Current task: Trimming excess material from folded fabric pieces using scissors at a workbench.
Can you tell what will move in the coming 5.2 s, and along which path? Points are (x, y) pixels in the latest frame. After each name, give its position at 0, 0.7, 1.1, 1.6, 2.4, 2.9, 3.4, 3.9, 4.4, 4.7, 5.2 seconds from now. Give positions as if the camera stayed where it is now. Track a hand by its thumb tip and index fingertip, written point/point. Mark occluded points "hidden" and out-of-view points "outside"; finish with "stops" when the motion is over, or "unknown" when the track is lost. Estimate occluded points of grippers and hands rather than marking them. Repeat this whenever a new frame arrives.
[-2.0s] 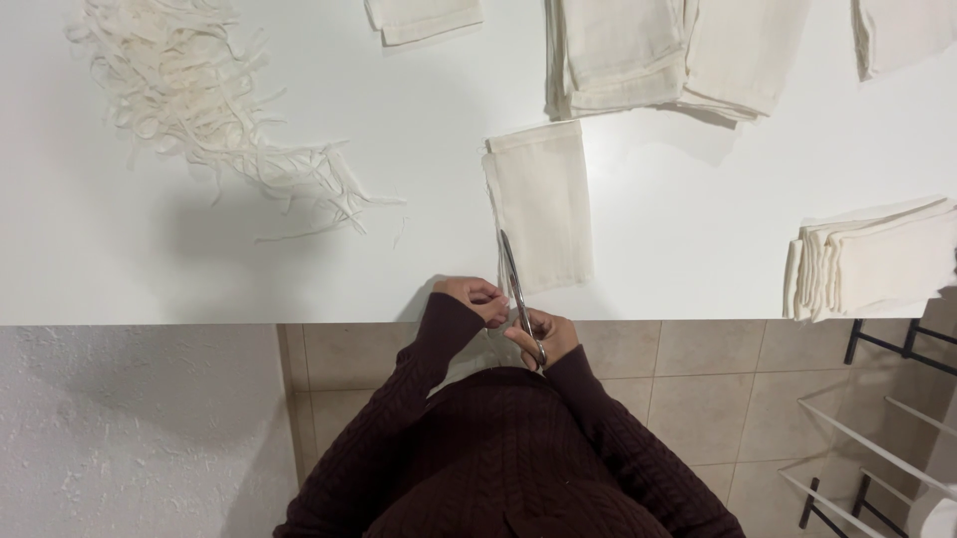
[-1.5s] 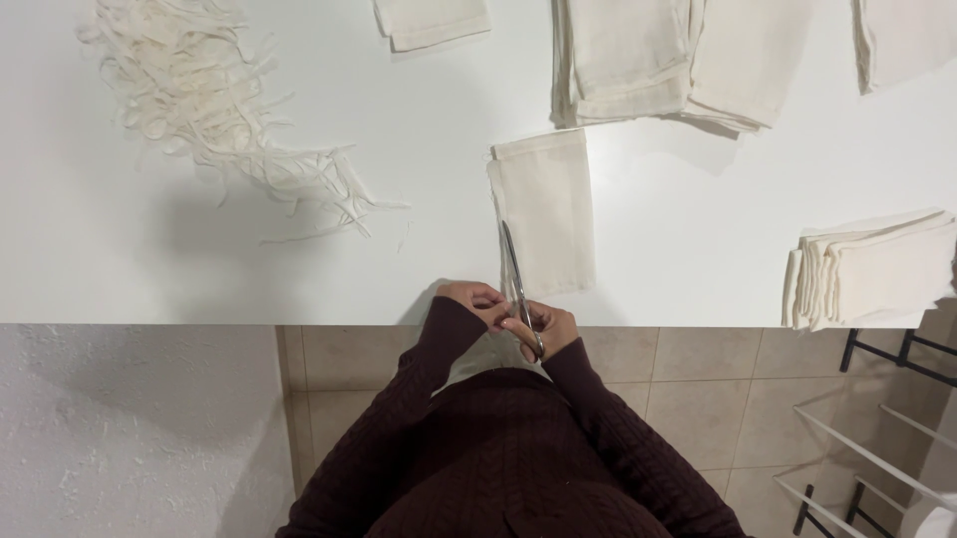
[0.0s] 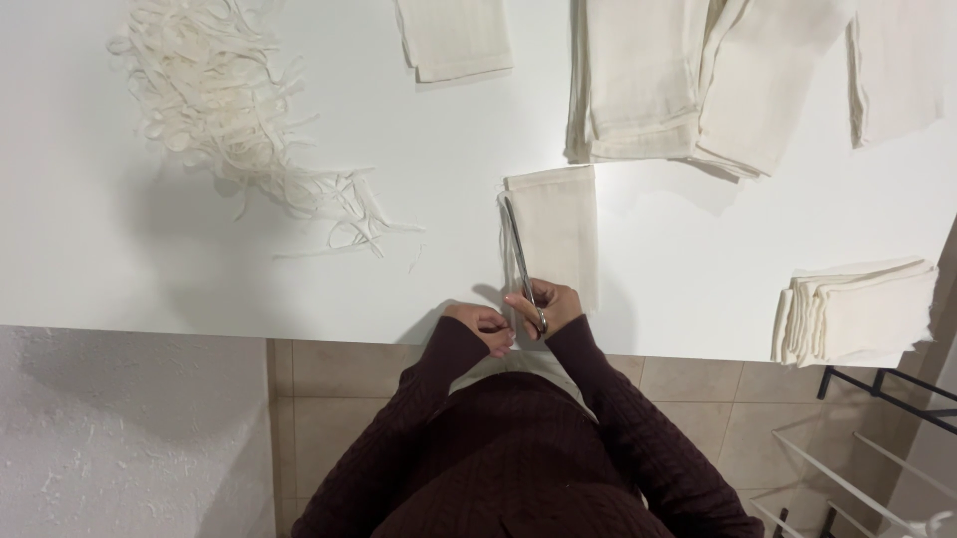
metal scissors: (525, 273) (596, 253) (619, 276) (683, 264) (888, 417) (903, 442) (918, 381) (638, 210) (599, 262) (521, 232) (546, 381)
folded cream fabric piece: (555, 242) (553, 248) (549, 247) (646, 212) (727, 89) stops
folded cream fabric piece: hidden hidden hidden hidden (931, 299) (902, 300) (896, 342) (579, 291) (576, 274) (522, 248) (523, 239)
thin cream fabric strip: (505, 269) (424, 226) hidden hidden hidden hidden hidden hidden hidden hidden hidden
left hand: (516, 335)/(507, 330) (376, 251)/(374, 242) (526, 207)/(511, 174) (667, 185)/(662, 152) (877, 312)/(878, 316) (856, 313)/(860, 318) outside/(942, 316) (515, 329)/(516, 308) (530, 302)/(514, 294) (514, 312)/(503, 301) (510, 309)/(498, 310)
right hand: (507, 298)/(525, 314) (571, 278)/(583, 287) (590, 298)/(605, 296) (663, 279)/(669, 287) (856, 397)/(859, 400) (879, 423)/(880, 425) (861, 384)/(889, 381) (630, 245)/(642, 224) (583, 289)/(604, 250) (548, 243)/(525, 216) (543, 425)/(555, 417)

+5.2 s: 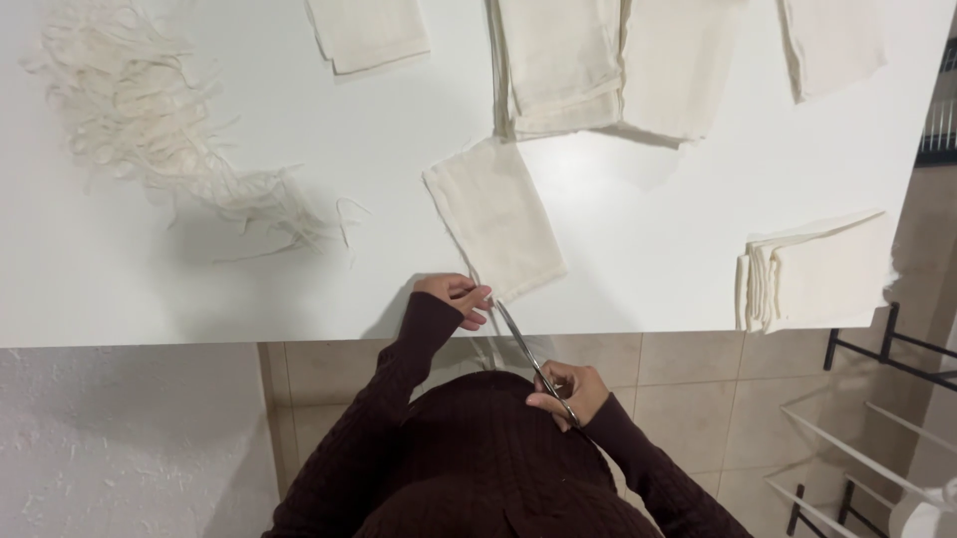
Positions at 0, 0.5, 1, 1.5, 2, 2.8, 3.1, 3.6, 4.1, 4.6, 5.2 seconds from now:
metal scissors: (532, 360) (518, 346) (507, 335) (501, 323) (495, 308) (482, 284) (479, 277) (474, 258) (468, 238) (467, 232) (524, 246)
thin cream fabric strip: hidden hidden hidden hidden hidden hidden hidden (460, 255) (454, 240) (454, 237) (300, 201)
left hand: (487, 291)/(478, 293) (484, 293)/(477, 293) (480, 296)/(479, 293) (480, 301)/(478, 296) (477, 301)/(476, 298) (476, 297)/(474, 295) (479, 298)/(476, 295) (478, 300)/(477, 297) (482, 307)/(479, 300) (482, 304)/(479, 300) (271, 217)/(260, 212)
right hand: (531, 403)/(543, 395) (510, 379)/(524, 376) (496, 369)/(516, 373) (492, 357)/(510, 363) (485, 342)/(503, 349) (470, 316)/(492, 325) (469, 309)/(488, 318) (462, 291)/(486, 304) (457, 266)/(477, 282) (454, 263)/(477, 275) (505, 275)/(509, 265)

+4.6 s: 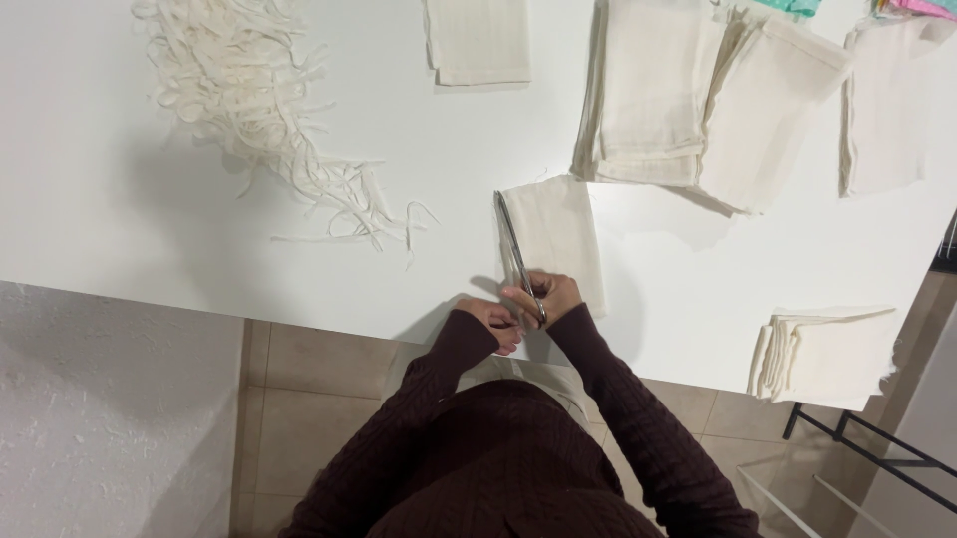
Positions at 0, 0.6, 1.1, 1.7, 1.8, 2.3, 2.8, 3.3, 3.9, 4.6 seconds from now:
metal scissors: (520, 265) (577, 289) (635, 301) (549, 389) (540, 382) (533, 371) (533, 364) (535, 344) (535, 333) (533, 323)
folded cream fabric piece: (555, 251) (558, 258) (602, 270) (606, 280) (606, 280) (605, 279) stops
thin cream fabric strip: (504, 266) (395, 211) hidden hidden hidden hidden hidden hidden hidden hidden
left hand: (522, 335)/(515, 330) (365, 222)/(356, 215) (536, 315)/(568, 299) (516, 318)/(516, 313) (523, 321)/(521, 317) (534, 323)/(526, 323) (529, 321)/(524, 321) (528, 324)/(524, 323) (525, 289)/(522, 288) (530, 282)/(527, 284)
right hand: (502, 292)/(522, 307) (555, 313)/(559, 304) (630, 336)/(638, 309) (533, 418)/(541, 420) (523, 406)/(530, 412) (514, 396)/(524, 403) (515, 392)/(523, 401) (517, 371)/(526, 382) (514, 361)/(525, 372) (511, 347)/(521, 361)

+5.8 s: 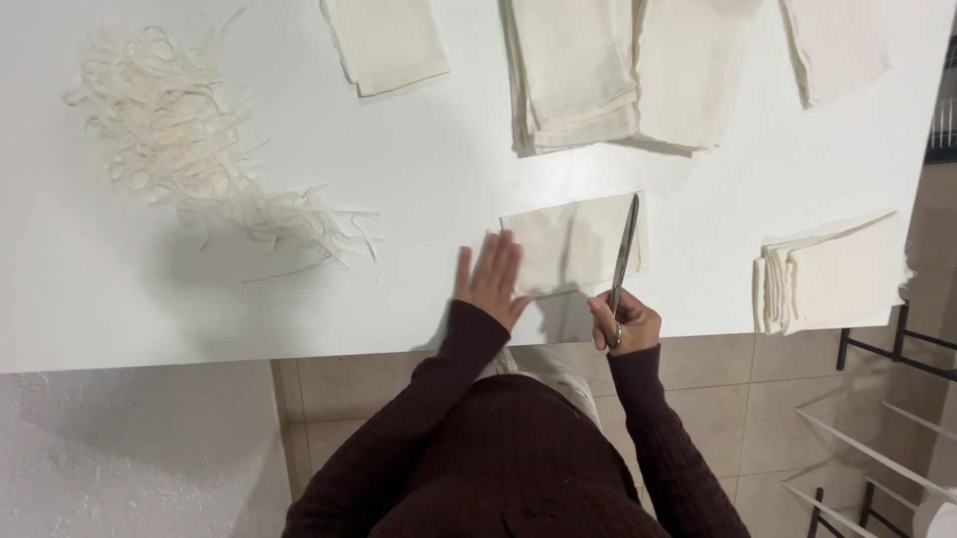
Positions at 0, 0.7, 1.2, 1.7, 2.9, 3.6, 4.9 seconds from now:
metal scissors: (621, 275) (707, 314) (798, 330) (845, 358) outside (615, 313) (551, 373)
folded cream fabric piece: (574, 245) (554, 246) (615, 122) (690, 72) stops
folded cream fabric piece: hidden (822, 282) (822, 282) (822, 282) (922, 302) (582, 302) (549, 237)
left hand: (527, 291)/(517, 243) (524, 244)/(500, 217) (754, 42)/(776, 33) (752, 177)/(768, 172) (931, 280)/(930, 267) (555, 291)/(579, 278) (505, 318)/(506, 309)
right hand: (590, 300)/(594, 314) (671, 326)/(669, 340) (760, 342)/(751, 352) (811, 362)/(800, 374) (949, 341)/outside (615, 346)/(617, 325) (545, 404)/(553, 406)

